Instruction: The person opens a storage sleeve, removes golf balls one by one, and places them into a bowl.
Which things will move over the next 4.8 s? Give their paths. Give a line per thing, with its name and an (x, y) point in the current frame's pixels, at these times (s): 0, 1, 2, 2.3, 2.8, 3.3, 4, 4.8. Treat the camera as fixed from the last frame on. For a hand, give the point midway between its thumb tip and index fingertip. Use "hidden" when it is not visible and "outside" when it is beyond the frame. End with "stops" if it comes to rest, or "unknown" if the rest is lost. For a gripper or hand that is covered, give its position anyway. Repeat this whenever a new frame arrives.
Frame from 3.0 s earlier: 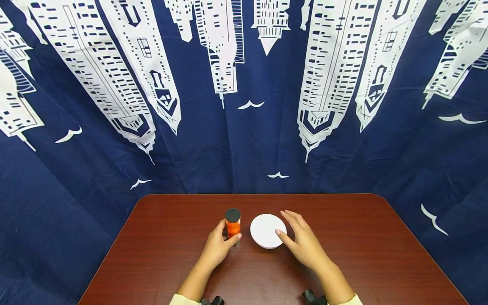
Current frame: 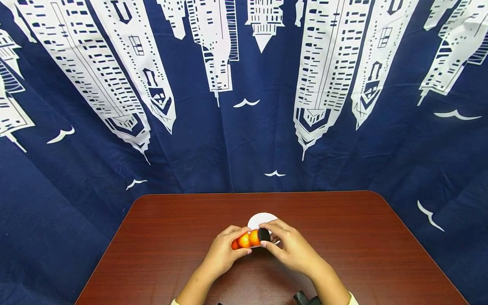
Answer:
clear plastic storage sleeve: (248, 240) (248, 239) (241, 233) (238, 230) (234, 225) stops
black sleeve cap: (264, 236) (265, 235) (277, 222) (285, 220) (290, 222) (294, 229) (295, 235) (295, 235)
orange golf ball: (255, 237) (257, 238) (249, 227) (246, 225) (240, 219) stops
orange golf ball: (245, 241) (245, 241) (240, 233) (238, 231) (233, 228) stops
orange golf ball: (236, 244) (236, 245) (231, 239) (229, 238) (226, 234) stops
left hand: (257, 241) (258, 241) (252, 232) (249, 229) (244, 225) stops
right hand: (265, 235) (266, 235) (278, 221) (287, 218) (293, 220) (297, 227) (296, 235) (296, 234)

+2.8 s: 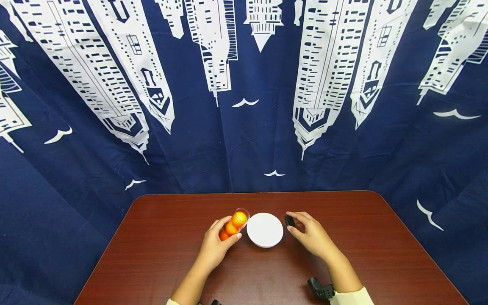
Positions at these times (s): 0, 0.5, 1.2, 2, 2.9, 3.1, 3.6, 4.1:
black sleeve cap: (290, 222) (294, 229) (294, 235) stops
orange golf ball: (239, 219) (239, 220) (239, 220) (238, 220) (240, 220) (239, 220) (243, 223) (251, 229)
right hand: (292, 220) (296, 227) (296, 235) (295, 234) (290, 223) (285, 224) (274, 228) (268, 231)

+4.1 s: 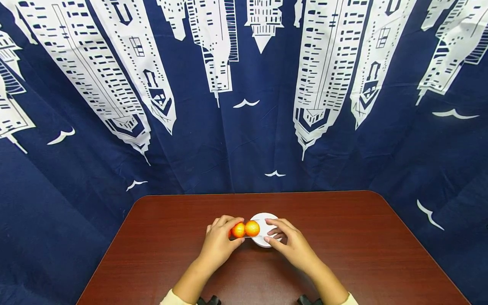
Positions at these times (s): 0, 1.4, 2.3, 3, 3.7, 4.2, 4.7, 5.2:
clear plastic storage sleeve: (242, 229) (243, 231) (241, 230) (235, 221) stops
orange golf ball: (252, 229) (261, 233) (263, 229) (267, 225) (265, 228) (262, 231) stops
orange golf ball: (239, 230) (246, 231) (238, 230) (231, 224) stops
left hand: (249, 230) (249, 230) (249, 231) (241, 222) stops

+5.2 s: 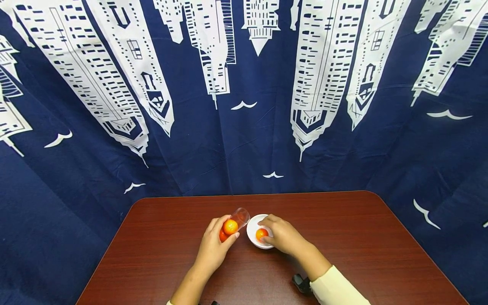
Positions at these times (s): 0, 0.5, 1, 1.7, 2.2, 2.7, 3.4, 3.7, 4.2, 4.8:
clear plastic storage sleeve: (234, 225) (234, 226) (236, 227) (240, 228) (241, 231) (243, 231) (241, 231) (241, 231) (240, 230) (237, 227)
orange golf ball: (230, 227) (231, 228) (232, 229) (235, 229) (238, 230) (239, 230) (259, 233) (260, 234) (261, 231) (266, 224)
orange golf ball: (223, 236) (223, 236) (223, 235) (226, 229) (227, 226) (228, 225) (245, 231) (244, 231) (243, 230) (225, 231)
right hand: (266, 232) (267, 225) (270, 221) (268, 227) (266, 230) (266, 232) (265, 232) (265, 232) (265, 231) (270, 224)

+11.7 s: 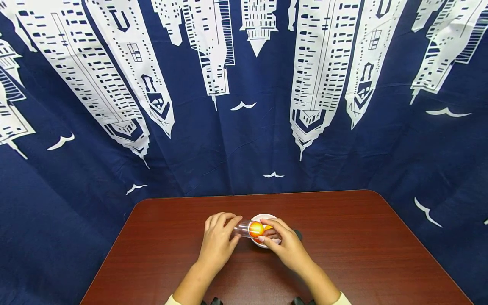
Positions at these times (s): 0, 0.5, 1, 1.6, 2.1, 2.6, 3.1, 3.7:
clear plastic storage sleeve: (243, 228) (242, 228) (238, 227) (235, 224) (229, 223) (225, 228) stops
orange golf ball: (256, 230) (260, 231) (261, 228) (267, 225) (267, 230) (267, 236) stops
left hand: (246, 227) (245, 227) (244, 228) (239, 226) (236, 226) stops

